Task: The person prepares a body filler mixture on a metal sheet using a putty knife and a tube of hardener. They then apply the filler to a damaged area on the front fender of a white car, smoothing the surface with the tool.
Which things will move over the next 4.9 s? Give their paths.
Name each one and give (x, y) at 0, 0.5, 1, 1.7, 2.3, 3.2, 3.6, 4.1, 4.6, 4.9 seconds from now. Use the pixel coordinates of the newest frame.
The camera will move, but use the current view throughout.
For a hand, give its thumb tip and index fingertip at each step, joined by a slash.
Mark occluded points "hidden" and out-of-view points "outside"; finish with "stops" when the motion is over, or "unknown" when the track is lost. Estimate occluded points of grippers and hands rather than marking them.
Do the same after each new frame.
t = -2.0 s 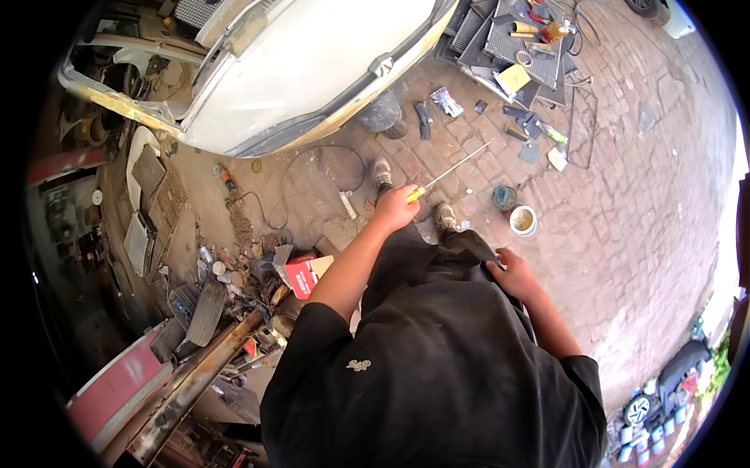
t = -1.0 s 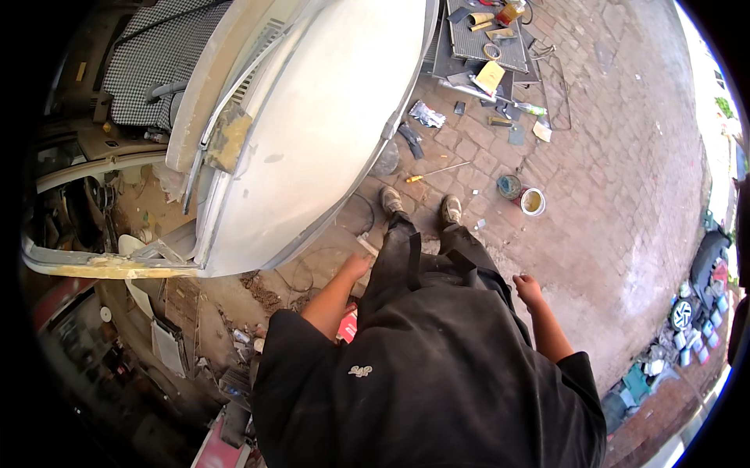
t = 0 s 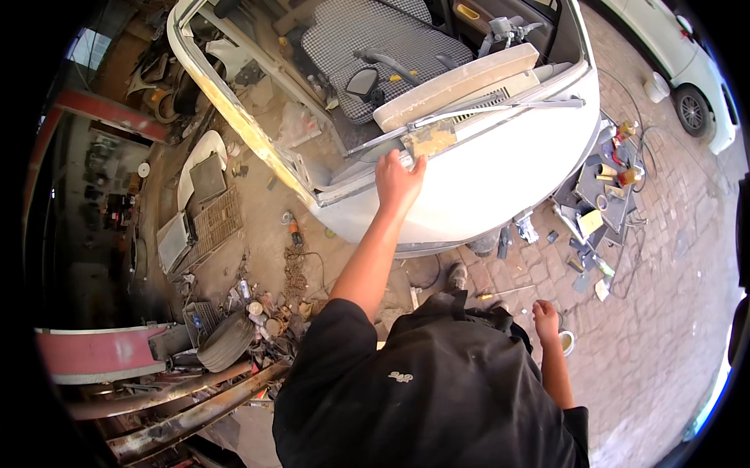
filler-stained metal scraper sheet: (430, 140) (436, 138) (579, 318) (581, 420) (576, 412) (549, 431) (558, 462) (573, 466) (595, 464) (604, 441)
left hand: (423, 162)/(402, 159) (425, 146)/(407, 145) (549, 299)/(552, 283) (421, 346)/(416, 341) (418, 342)/(420, 337) (522, 305)/(520, 301) (449, 356)/(446, 363) (495, 398)/(484, 388) (573, 454)/(604, 450) (581, 438)/(608, 419)
right hand: (535, 304)/(535, 303) (534, 328)/(536, 325) (559, 332)/(550, 316) (563, 415)/(556, 407) (567, 411)/(560, 403) (541, 430)/(533, 424) (546, 454)/(544, 448) (560, 457)/(557, 451) (579, 455)/(581, 447) (476, 439)/(487, 444)

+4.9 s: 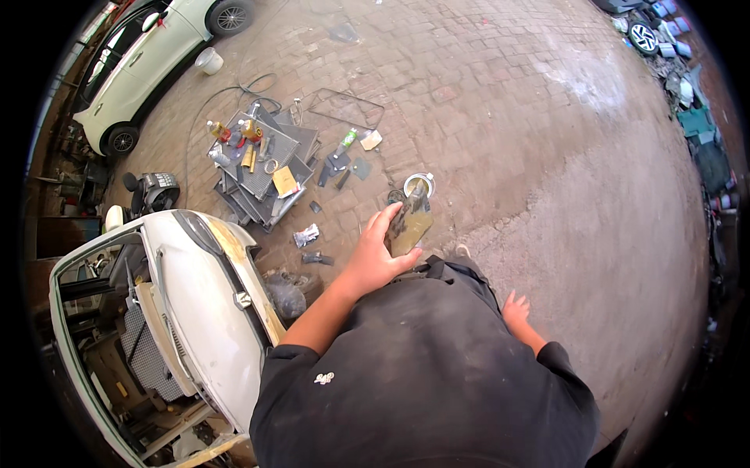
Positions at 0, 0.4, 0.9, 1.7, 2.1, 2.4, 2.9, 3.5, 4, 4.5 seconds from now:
filler-stained metal scraper sheet: (409, 225) (417, 228) (465, 233) (466, 236) (464, 235) (462, 235) (465, 230) (469, 225) (473, 223) (528, 226)
left hand: (415, 254)/(397, 207) (429, 256)/(408, 217) (471, 259)/(457, 217) (474, 264)/(456, 221) (473, 261)/(455, 219) (471, 261)/(453, 220) (476, 257)/(453, 217) (481, 249)/(460, 212) (487, 251)/(466, 207) (526, 260)/(529, 200)
right hand: (495, 307)/(509, 288) (499, 307)/(508, 291) (546, 227)/(591, 194) (559, 209)/(602, 182) (539, 219)/(562, 180) (532, 223)/(547, 188) (512, 324)/(511, 323) (514, 312)/(513, 314) (517, 307)/(517, 310) (563, 214)/(506, 213)

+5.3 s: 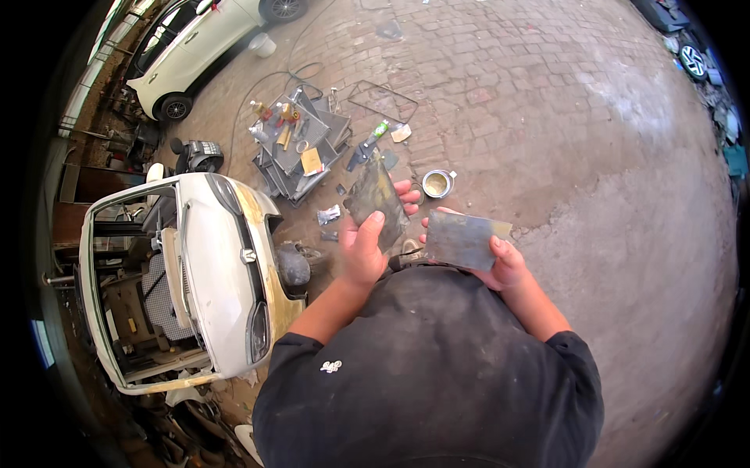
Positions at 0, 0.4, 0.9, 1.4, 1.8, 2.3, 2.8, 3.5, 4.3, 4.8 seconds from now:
filler-stained metal scraper sheet: (376, 201) (418, 226) (427, 240) (439, 262) (445, 258) (455, 238) (405, 263) (351, 316) (395, 349) (419, 363)
dark metal scraper sheet: (465, 241) (469, 249) (464, 255) (427, 249) (423, 245) (498, 255) (482, 268) (394, 337) (435, 360) (476, 361)
left hand: (379, 212)/(390, 176) (429, 233)/(436, 227) (436, 246)/(438, 239) (443, 272)/(443, 269) (450, 270)/(449, 259) (471, 259)/(473, 249) (408, 264)/(424, 257) (359, 320)/(361, 310) (404, 352)/(405, 339) (420, 364)/(418, 352)
right hand: (499, 238)/(440, 212) (464, 283)/(444, 213) (439, 298)/(437, 213) (439, 315)/(407, 227) (451, 308)/(403, 232) (500, 313)/(443, 234) (488, 274)/(474, 243) (391, 372)/(384, 312) (438, 379)/(405, 341) (481, 360)/(465, 355)

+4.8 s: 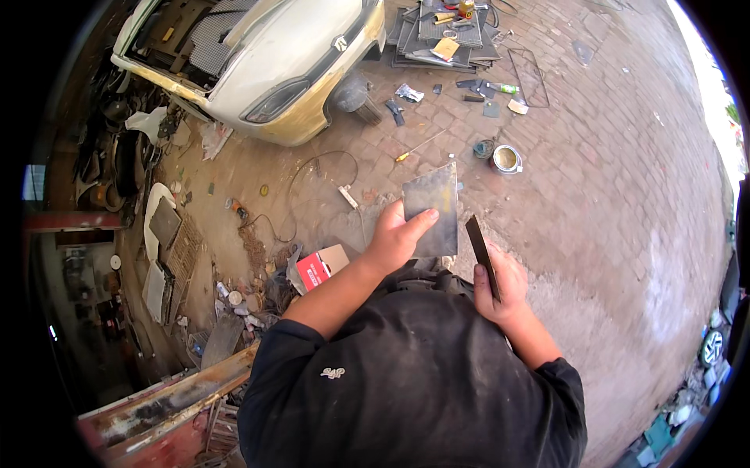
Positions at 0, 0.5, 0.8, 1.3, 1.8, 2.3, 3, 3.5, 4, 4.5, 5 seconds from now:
filler-stained metal scraper sheet: (430, 212) (329, 222) (295, 226) (279, 234) (257, 221) (238, 210) (148, 90) (152, 77) stops
dark metal scraper sheet: (482, 255) (442, 250) (396, 219) (298, 186) (251, 160) (249, 112) (208, 105) (202, 103) stops
left hand: (430, 213)/(438, 202) (354, 297)/(355, 301) (293, 228)/(298, 220) (280, 237)/(285, 230) (350, 302)/(352, 306) (237, 206)/(242, 205) (146, 89)/(144, 88) (155, 76)/(149, 82) stops
right hand: (480, 263)/(485, 236) (444, 261)/(442, 244) (398, 230)/(396, 215) (300, 196)/(298, 187) (253, 161)/(249, 157) (250, 114)/(248, 113) (206, 106)/(210, 102) (198, 106)/(204, 102) stops

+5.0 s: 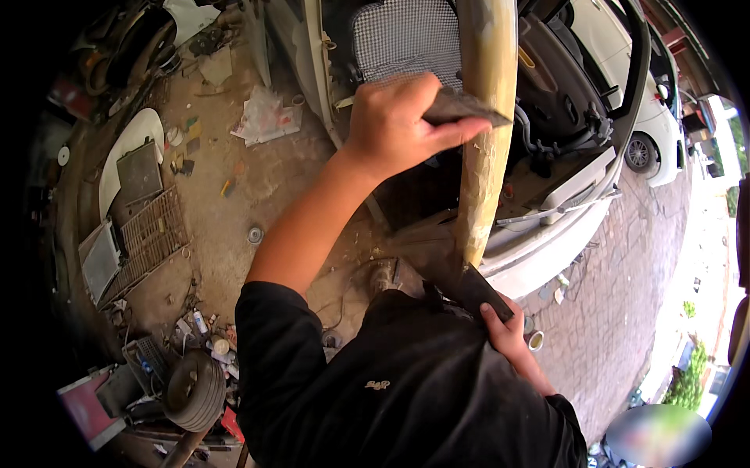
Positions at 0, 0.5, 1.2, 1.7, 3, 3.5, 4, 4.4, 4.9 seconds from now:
filler-stained metal scraper sheet: (461, 109) (469, 146) (452, 164) (457, 160) (451, 174) (457, 194) (463, 124) (483, 154) (478, 170)
left hand: (480, 136)/(423, 119) (481, 157)/(429, 140) (469, 171)/(425, 159) (469, 177)/(431, 166) (462, 179)/(424, 179) (463, 202)/(430, 193) (479, 155)/(442, 144) (486, 154)/(457, 140) (484, 164)/(453, 144)
right hand: (482, 307)/(481, 295) (484, 305)/(482, 292) (489, 303)/(483, 292) (489, 300)/(484, 290) (480, 298)/(473, 287) (480, 295)/(474, 283) (485, 291)/(478, 280) (487, 294)/(480, 282) (488, 295)/(480, 286)

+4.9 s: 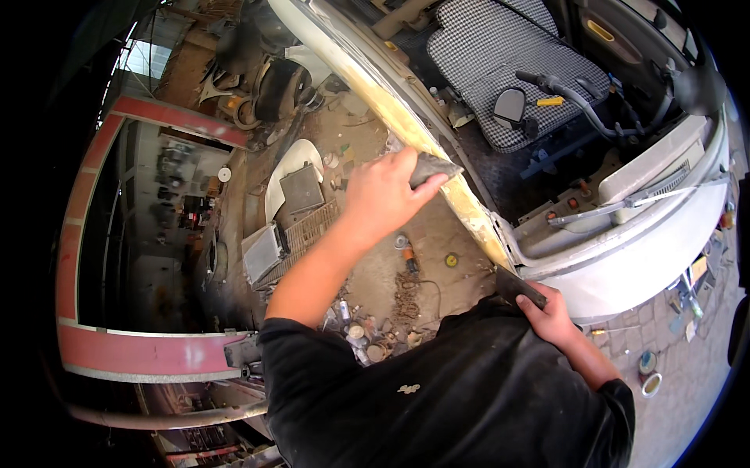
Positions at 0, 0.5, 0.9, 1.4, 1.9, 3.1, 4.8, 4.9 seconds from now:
filler-stained metal scraper sheet: (431, 168) (431, 171) (464, 203) (461, 201) (465, 208) (461, 198) (479, 234) (469, 221)
dark metal scraper sheet: (518, 288) (519, 296) (526, 296) (524, 300) (521, 301) (528, 304) stops
left hand: (434, 162)/(400, 156) (445, 179)/(413, 178) (468, 202)/(439, 196) (466, 194)/(436, 188) (470, 205)/(441, 201) (477, 209)/(446, 204) (481, 234)/(455, 232) (475, 224)/(448, 225)
right hand: (521, 296)/(517, 286) (522, 304)/(518, 294) (527, 306)/(523, 294) (528, 308)/(522, 298) (524, 309)/(520, 300) (529, 313)/(525, 301) stops

